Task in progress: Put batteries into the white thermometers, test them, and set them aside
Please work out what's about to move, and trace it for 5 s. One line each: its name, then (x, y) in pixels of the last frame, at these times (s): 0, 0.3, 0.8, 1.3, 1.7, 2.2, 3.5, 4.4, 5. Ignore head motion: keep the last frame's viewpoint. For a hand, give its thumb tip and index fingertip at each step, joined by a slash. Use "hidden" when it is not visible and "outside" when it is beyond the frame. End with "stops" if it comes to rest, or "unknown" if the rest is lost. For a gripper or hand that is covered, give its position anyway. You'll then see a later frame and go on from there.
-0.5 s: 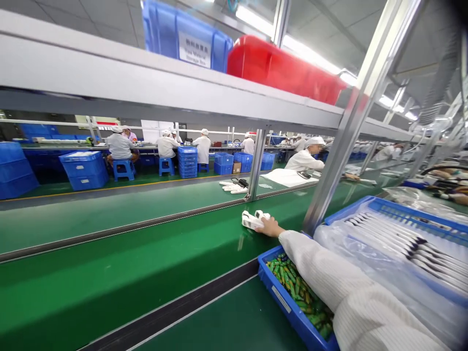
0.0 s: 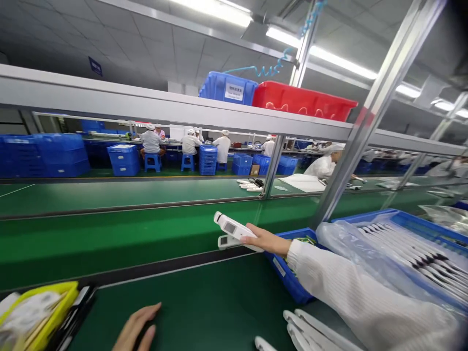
white thermometer: (235, 242) outside outside outside outside outside outside outside outside
white thermometer: hidden hidden hidden (194, 330) (195, 315) (201, 306) (209, 315) stops
white thermometer: (237, 230) (171, 343) outside outside outside outside outside stops
right hand: (240, 238)/(243, 238) outside/(190, 331) outside outside outside outside/(205, 336) outside outside outside

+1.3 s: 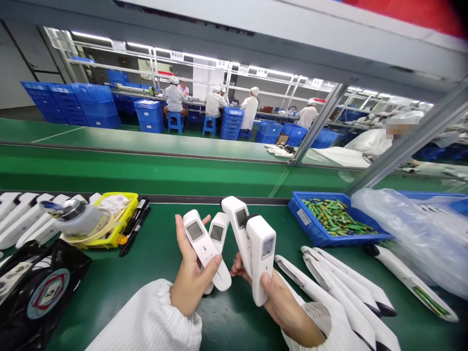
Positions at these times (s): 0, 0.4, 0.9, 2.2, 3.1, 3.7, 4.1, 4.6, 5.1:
white thermometer: (205, 250) (202, 249) (200, 250) (216, 264) (216, 266) (211, 257) (208, 254) (188, 247) (182, 254)
white thermometer: (216, 244) (214, 239) (212, 239) (237, 267) (242, 274) (248, 271) (244, 278) (225, 318) (203, 286)
white thermometer: (261, 257) (256, 252) (241, 244) (274, 253) stops
left hand: (217, 248)/(176, 217) (216, 247)/(177, 216) (215, 240)/(181, 215) (223, 254)/(204, 216) (225, 260)/(203, 217) (221, 249)/(200, 212) (217, 245)/(196, 209) (202, 234)/(183, 205) (195, 231)/(186, 217)
right hand: (263, 272)/(239, 263) (254, 263)/(240, 259) (238, 255)/(240, 242) (222, 293)/(215, 289) (224, 302)/(215, 294) (242, 257)/(232, 270) (241, 266)/(230, 261) (217, 323)/(218, 304) (209, 295)/(200, 296)

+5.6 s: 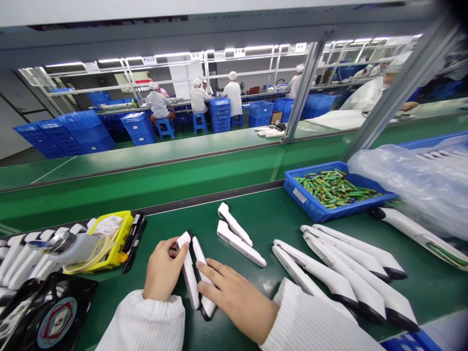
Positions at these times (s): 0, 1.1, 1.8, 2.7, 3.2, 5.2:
white thermometer: (189, 270) (194, 284) (194, 284) (194, 284) (183, 267) hidden
white thermometer: (204, 278) (207, 294) (207, 294) (207, 294) (193, 290) hidden
white thermometer: (235, 224) (235, 224) (233, 222) (245, 244) (227, 271) (213, 273)
white thermometer: (241, 245) (216, 252) (204, 254) (204, 254) (201, 252) (201, 252)
left hand: (187, 241)/(183, 240) (192, 242)/(195, 224) (202, 249)/(204, 235) (201, 250)/(202, 233) (191, 310)/(199, 278) unknown
right hand: (211, 296)/(200, 290) (225, 258)/(215, 244) (246, 243)/(233, 236) (244, 242)/(240, 227) (226, 266)/(216, 268) unknown

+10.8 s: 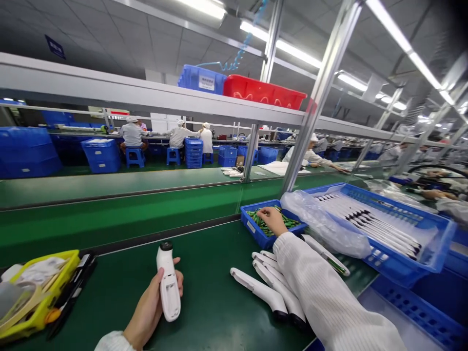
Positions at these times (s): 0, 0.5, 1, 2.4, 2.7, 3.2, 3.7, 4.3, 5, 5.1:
white thermometer: (169, 281) (174, 274) (164, 268) (167, 274) (156, 268) (138, 252) (133, 267) stops
white thermometer: (260, 291) (260, 291) (260, 291) (260, 291) (260, 291) (260, 291) (267, 306) (159, 270) (170, 270) (170, 271)
pair of green batteries: (259, 213) (186, 277) (180, 278) (170, 294) (154, 285) (141, 283) (129, 280) stops
pair of green batteries: hidden hidden hidden hidden hidden hidden hidden (248, 225) (189, 278) (188, 284)
left hand: (166, 264)/(177, 256) (169, 266)/(172, 255) (162, 262)/(160, 254) (163, 262)/(164, 249) (162, 267)/(148, 251) (148, 267)/(140, 249) (245, 298)/(263, 289) (154, 263)/(165, 257) (169, 266)/(155, 250) (171, 266)/(155, 249)
right hand: (257, 209)/(260, 213) (183, 266)/(186, 267) (180, 282)/(171, 276) (169, 301)/(184, 298) (225, 252)/(214, 254) (257, 223)/(258, 218) (258, 217)/(259, 214) (244, 211)/(244, 216) (186, 276)/(188, 279) (189, 274)/(190, 283)

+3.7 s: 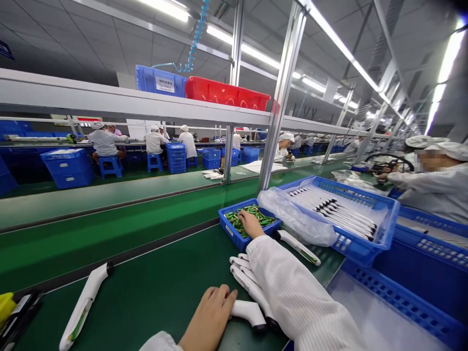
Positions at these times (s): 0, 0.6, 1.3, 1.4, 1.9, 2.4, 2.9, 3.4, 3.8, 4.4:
white thermometer: (245, 312) (119, 299) (134, 295) (135, 297) (140, 302) (122, 296) (130, 295) (131, 297) (136, 298) (118, 285)
pair of green batteries: hidden (220, 231) (153, 302) (153, 310) (160, 307) (139, 311) (149, 300) (145, 314) (140, 318) (111, 303)
left hand: (221, 309)/(240, 295) (109, 293)/(127, 282) (129, 292)/(116, 275) (131, 293)/(116, 274) (135, 297)/(122, 277) (122, 296)/(116, 277) (126, 295)/(117, 274) (129, 301)/(115, 272) (131, 296)/(133, 274) (120, 296)/(123, 274)
right hand: (236, 218)/(237, 215) (214, 216)/(217, 221) (149, 301)/(153, 303) (155, 297)/(156, 308) (148, 310)/(146, 314) (144, 320)/(132, 308) (160, 286)/(160, 287) (135, 335)/(160, 310) (130, 336)/(159, 318) (184, 288)/(175, 295)

